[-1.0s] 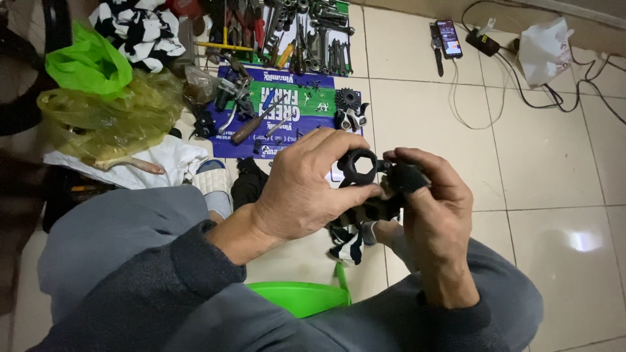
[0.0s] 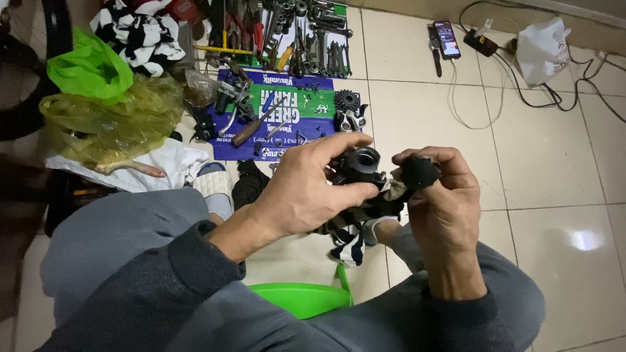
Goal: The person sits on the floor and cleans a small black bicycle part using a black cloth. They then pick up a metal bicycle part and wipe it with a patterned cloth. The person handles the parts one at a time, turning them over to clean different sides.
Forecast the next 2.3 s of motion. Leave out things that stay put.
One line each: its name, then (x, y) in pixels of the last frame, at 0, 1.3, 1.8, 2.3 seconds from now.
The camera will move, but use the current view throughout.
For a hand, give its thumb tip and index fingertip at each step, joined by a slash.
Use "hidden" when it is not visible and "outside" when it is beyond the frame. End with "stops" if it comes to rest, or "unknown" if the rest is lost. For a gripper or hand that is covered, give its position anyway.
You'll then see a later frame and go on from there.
small black bicycle part: (359, 164) (364, 178) (358, 179) (364, 171)
black and white patterned cloth: (401, 188) (394, 188) (373, 202) (388, 200)
left hand: (373, 190)/(371, 144) (364, 191)/(368, 169) (360, 192)/(362, 170) (366, 193)/(372, 163)
right hand: (408, 187)/(418, 160) (387, 187)/(390, 157) (376, 192)/(374, 164) (396, 182)/(404, 169)

